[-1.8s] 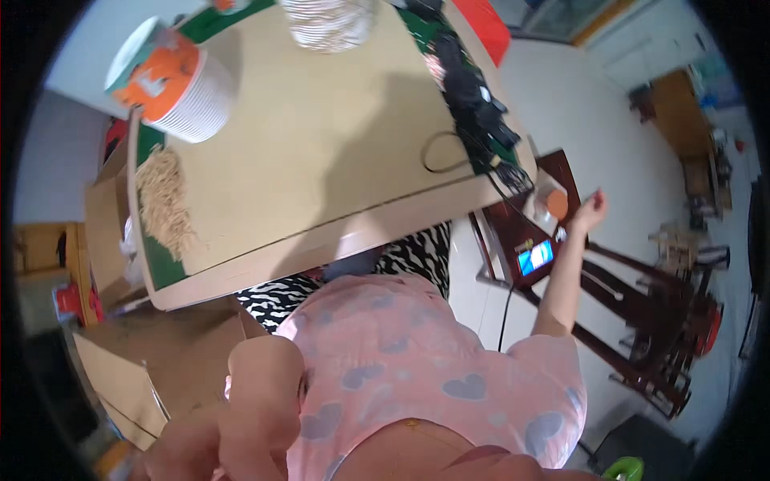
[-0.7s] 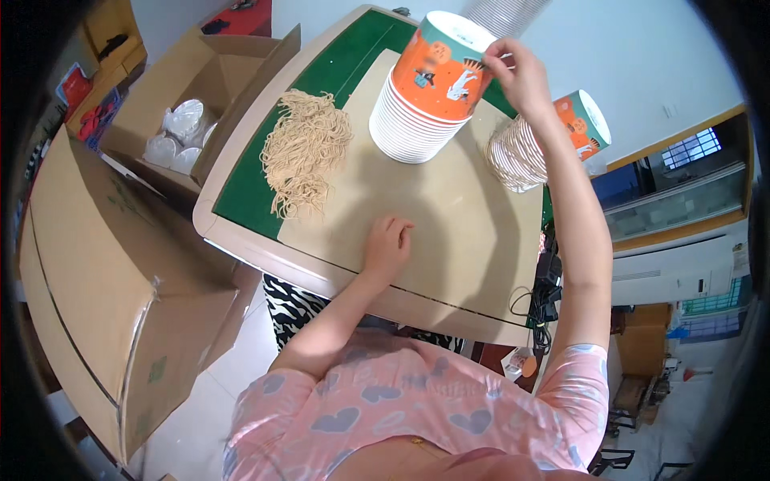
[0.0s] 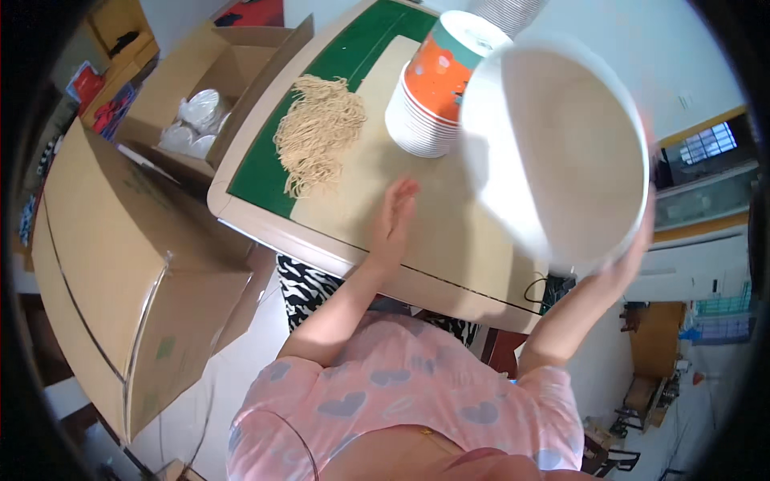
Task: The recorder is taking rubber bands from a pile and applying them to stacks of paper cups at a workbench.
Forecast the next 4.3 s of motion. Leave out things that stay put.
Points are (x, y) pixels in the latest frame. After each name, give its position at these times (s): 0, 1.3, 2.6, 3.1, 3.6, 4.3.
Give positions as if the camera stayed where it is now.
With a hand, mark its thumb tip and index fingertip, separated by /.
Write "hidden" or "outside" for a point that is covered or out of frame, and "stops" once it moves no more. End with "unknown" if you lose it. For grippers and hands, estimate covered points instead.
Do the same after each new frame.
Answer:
orange and white paper bucket: (555, 156) (476, 218) stops
beige string: hidden hidden hidden hidden (409, 272) (452, 288)
left hand: (416, 205)/(412, 182) (347, 221)/(352, 203) (432, 289)/(435, 274) (360, 310)/(363, 310) (378, 321)/(377, 320) (446, 300)/(458, 273)
right hand: (644, 199)/(638, 177) (367, 231)/(370, 224) (445, 281)/(445, 274) (388, 304)/(390, 295) (382, 333)/(386, 331) (463, 296)/(464, 292)

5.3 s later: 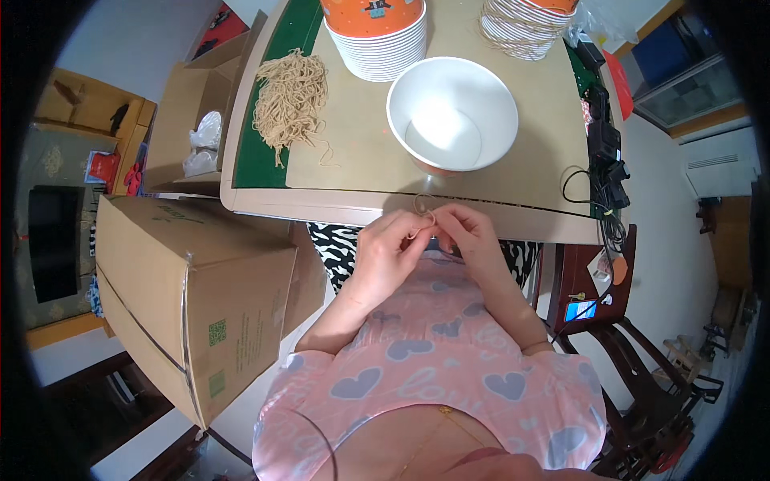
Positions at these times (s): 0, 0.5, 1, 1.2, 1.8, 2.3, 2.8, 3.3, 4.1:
orange and white paper bucket: (452, 115) (452, 115) (452, 115) (451, 118) (434, 107) (434, 107) (434, 107) (434, 107) (423, 108)
beige string: (428, 219) (443, 244) (422, 207) (428, 206) (448, 201) (449, 202) (447, 201) (449, 201) (450, 211)
left hand: (428, 227)/(424, 226) (422, 264)/(418, 263) (373, 143)/(392, 117) (403, 154)/(410, 143) (444, 174)/(433, 202) (446, 189)/(439, 210) (443, 200)/(440, 205) (447, 180)/(450, 175) (436, 153)/(451, 147)
right hand: (440, 215)/(431, 220) (481, 196)/(474, 196) (449, 213)/(450, 216) (455, 190)/(453, 190) (467, 196)/(467, 196) (460, 206)/(461, 202) (453, 205)/(454, 200) (456, 186)/(459, 186) (454, 166)/(456, 166)

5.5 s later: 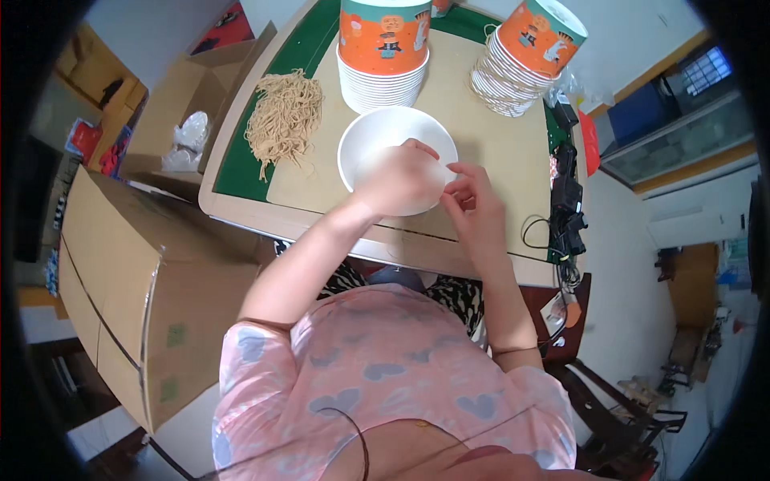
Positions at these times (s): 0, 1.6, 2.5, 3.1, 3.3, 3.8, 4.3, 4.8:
orange and white paper bucket: (395, 152) (399, 171) (399, 171) (399, 171) (399, 171) (399, 171) (399, 171) (407, 172)
beige string: hidden hidden (448, 237) (438, 231) (440, 228) (446, 229) (446, 225) (445, 221)
left hand: (431, 182)/(433, 159) (455, 227)/(455, 220) (441, 238)/(442, 233) (435, 221)/(435, 210) (438, 230)/(436, 221) stops
right hand: (444, 195)/(449, 169) (460, 213)/(460, 208) (457, 230)/(477, 211) (455, 229)/(478, 206) (457, 227)/(481, 203) (452, 226)/(474, 201) stops

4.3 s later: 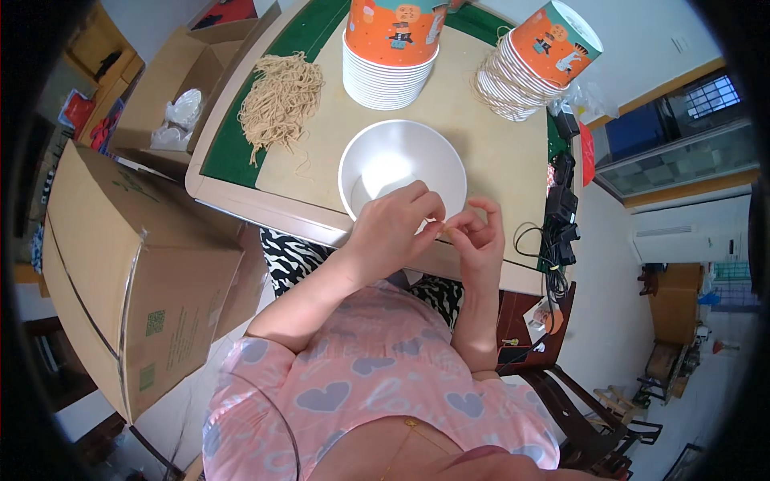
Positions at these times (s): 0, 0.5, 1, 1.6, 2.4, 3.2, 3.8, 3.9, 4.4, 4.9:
orange and white paper bucket: (402, 170) (410, 171) (408, 173) (409, 176) (409, 177) (414, 174) (424, 179) (429, 175) (447, 176) (417, 149)
beige string: (443, 227) (441, 223) (433, 219) (430, 221) (430, 221) (438, 216) (429, 200) (432, 185) (434, 154) (411, 144)
left hand: (435, 227)/(435, 221) (435, 232)/(431, 226) (428, 215)/(423, 209) (426, 214)/(426, 207) (415, 222)/(421, 211) (424, 216)/(428, 210) (355, 185)/(372, 171) (358, 191)/(375, 177) (414, 208)/(434, 192) (406, 182)/(422, 171)
right hand: (448, 230)/(469, 200) (443, 228)/(469, 204) (435, 232)/(442, 216) (437, 225)/(437, 220) (441, 226)/(443, 223) (446, 225)/(452, 220) (478, 221)/(479, 214) (492, 196)/(491, 189) (477, 211)/(477, 201) (447, 211)/(447, 200)

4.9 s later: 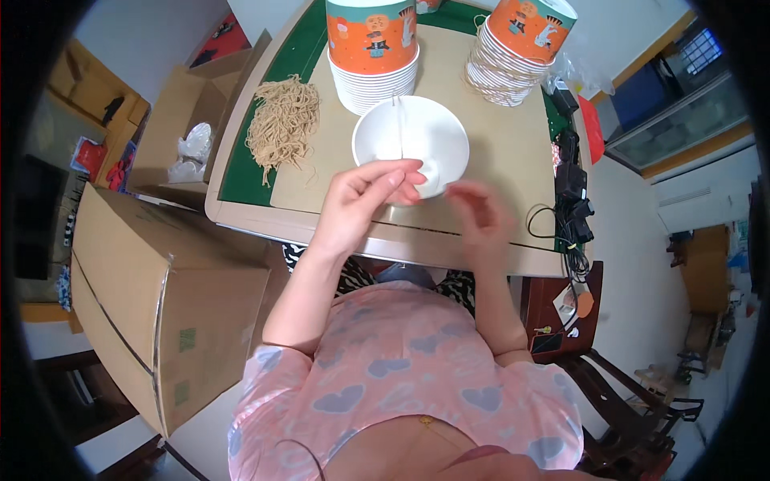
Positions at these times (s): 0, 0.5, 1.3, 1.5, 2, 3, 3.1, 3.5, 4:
orange and white paper bucket: (410, 147) (412, 149) (420, 140) (422, 137) (425, 138) (434, 141) (430, 142) stops
beige string: (401, 142) (379, 195) (401, 161) (398, 150) (393, 142) (405, 162) (429, 198) (428, 190) (413, 176)
left hand: (401, 178)/(416, 166) (372, 210)/(382, 198) (418, 192)/(421, 184) (415, 190)/(418, 180) (426, 193)/(431, 175) (425, 195)/(435, 183) (427, 186)/(438, 175) (420, 181)/(431, 174) (423, 225)/(441, 209)
right hand: (448, 201)/(447, 190) (429, 270)/(425, 270) (446, 216)/(446, 209) (438, 202)/(438, 196) (444, 193)/(447, 187) (435, 209)/(439, 210) (438, 205)/(440, 208) (435, 197)/(435, 200) (430, 220)/(430, 222)

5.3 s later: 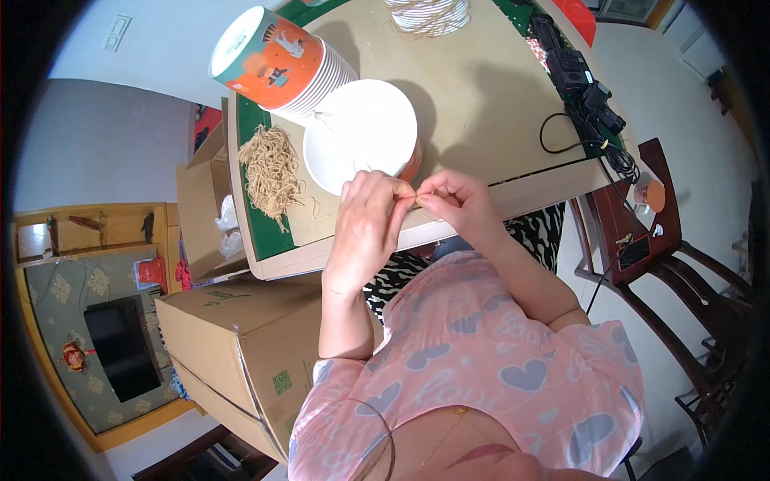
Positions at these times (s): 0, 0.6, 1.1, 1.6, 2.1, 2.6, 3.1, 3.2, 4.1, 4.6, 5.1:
orange and white paper bucket: (361, 137) (363, 136) (360, 137) (351, 138) (347, 143) (356, 133) (357, 150) (357, 148) (344, 146) (346, 144) (349, 142)
beige string: (361, 165) (403, 177) (399, 197) (394, 181) (337, 139) (353, 132) (340, 158) (338, 156) (324, 140) (326, 136) (330, 137)
left hand: (407, 201)/(402, 195) (385, 169)/(400, 158) (392, 169)/(397, 165) (390, 155)/(390, 154) (401, 188)/(385, 139) (407, 174)/(399, 164) (418, 185)/(408, 172) (415, 182)/(404, 166) (405, 161)/(405, 159) (408, 158)/(408, 156) (398, 152)/(399, 150)
right hand: (422, 201)/(422, 199) (413, 176)/(413, 177) (409, 173)/(408, 172) (406, 157)/(409, 146) (414, 142)/(415, 137) (414, 144)/(412, 141) (420, 145)/(418, 140) (421, 147)/(419, 141) (545, 32)/(553, 16) (547, 39)/(555, 22) (512, 14)/(513, 3)

